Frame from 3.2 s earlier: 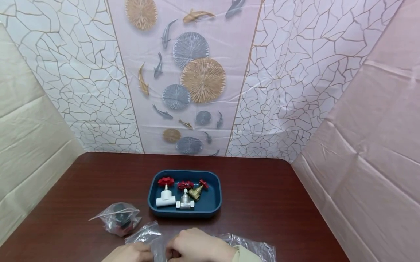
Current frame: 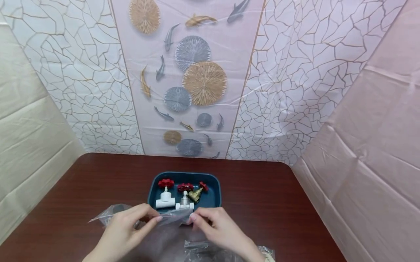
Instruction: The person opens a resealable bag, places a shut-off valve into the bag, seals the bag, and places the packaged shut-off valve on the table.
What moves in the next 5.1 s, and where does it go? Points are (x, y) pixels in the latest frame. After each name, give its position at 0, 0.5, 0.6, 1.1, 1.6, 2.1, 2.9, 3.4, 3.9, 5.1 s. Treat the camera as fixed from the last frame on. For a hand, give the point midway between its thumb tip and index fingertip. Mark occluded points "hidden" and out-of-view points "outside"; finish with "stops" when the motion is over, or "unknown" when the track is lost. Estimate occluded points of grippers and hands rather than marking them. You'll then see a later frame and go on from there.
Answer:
small clear resealable bag: (171, 229) (176, 237) (176, 237) (177, 236) (173, 236) (171, 233) (168, 234) (161, 241) (162, 243) (168, 245)
left hand: (165, 218) (179, 232) (179, 233) (182, 234) (174, 225) (161, 224) (161, 226) (155, 230) (159, 232) (164, 236)
right hand: (196, 218) (185, 223) (186, 223) (183, 229) (181, 232) (196, 226) (188, 225) (208, 193) (200, 186) (201, 195)

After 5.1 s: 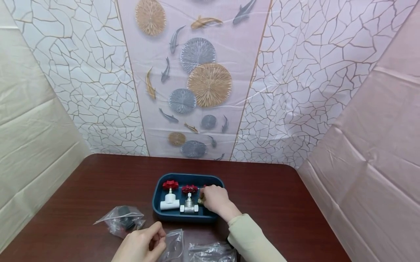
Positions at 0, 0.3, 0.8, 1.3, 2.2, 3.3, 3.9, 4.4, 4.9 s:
brass shut-off valve with red handwheel: (203, 197) (204, 197) (204, 198) (203, 196) (204, 200) (182, 212) (180, 231) (179, 246) (177, 249)
left hand: (169, 238) (169, 238) (168, 238) (168, 237) (171, 236) (171, 232) (172, 230) (173, 228) unknown
right hand: (205, 197) (207, 199) (207, 201) (207, 195) (206, 197) (186, 212) (187, 232) (185, 245) (182, 247)

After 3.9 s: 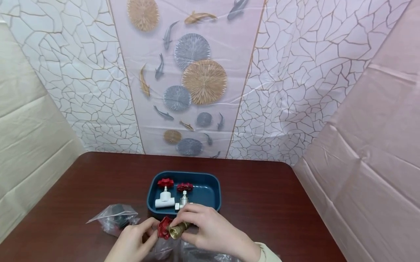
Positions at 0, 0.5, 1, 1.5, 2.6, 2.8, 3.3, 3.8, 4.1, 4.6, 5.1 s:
small clear resealable bag: (163, 249) (158, 248) (164, 250) (169, 252) (167, 250) (171, 248) (173, 248) (173, 247) (173, 247) (172, 245) (169, 244)
brass shut-off valve with red handwheel: (173, 229) (172, 245) (170, 248) (175, 244) (173, 244) (171, 245) (173, 246) (173, 246) (173, 246) (171, 243) (168, 241)
right hand: (180, 230) (179, 243) (176, 245) (178, 242) (175, 244) (178, 235) (184, 233) (184, 234) (185, 235) (184, 233) (183, 227)

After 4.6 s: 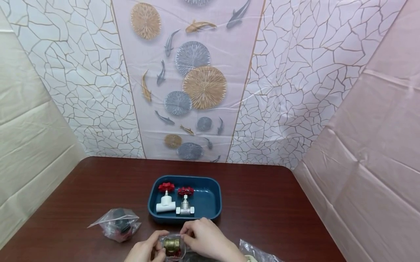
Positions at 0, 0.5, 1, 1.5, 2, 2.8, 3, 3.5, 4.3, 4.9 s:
left hand: (173, 239) (170, 234) (167, 228) (167, 226) (168, 227) (167, 243) (164, 245) stops
right hand: (185, 236) (184, 230) (185, 227) (184, 225) (182, 228) (184, 240) (185, 238) (191, 238) stops

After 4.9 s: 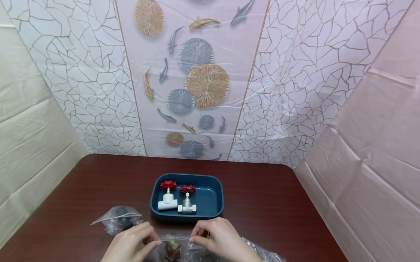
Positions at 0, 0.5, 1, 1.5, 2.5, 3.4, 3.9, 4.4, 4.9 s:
brass shut-off valve with red handwheel: (173, 248) (171, 252) (169, 254) (169, 256) (169, 252) (172, 249) stops
right hand: (195, 237) (176, 238) (172, 240) (172, 241) (175, 239) (188, 235) (192, 237) (194, 238) (186, 243)

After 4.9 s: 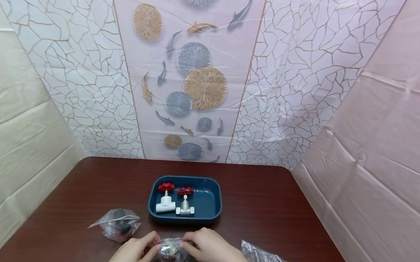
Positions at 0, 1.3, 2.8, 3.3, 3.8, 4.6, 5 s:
small clear resealable bag: (171, 250) (129, 247) (130, 251) stops
brass shut-off valve with red handwheel: (171, 253) (127, 249) stops
large clear resealable bag: hidden (202, 255) hidden (198, 252) (194, 250) (174, 230) (174, 225)
left hand: (167, 244) (128, 236) unknown
right hand: (184, 244) (142, 240) unknown

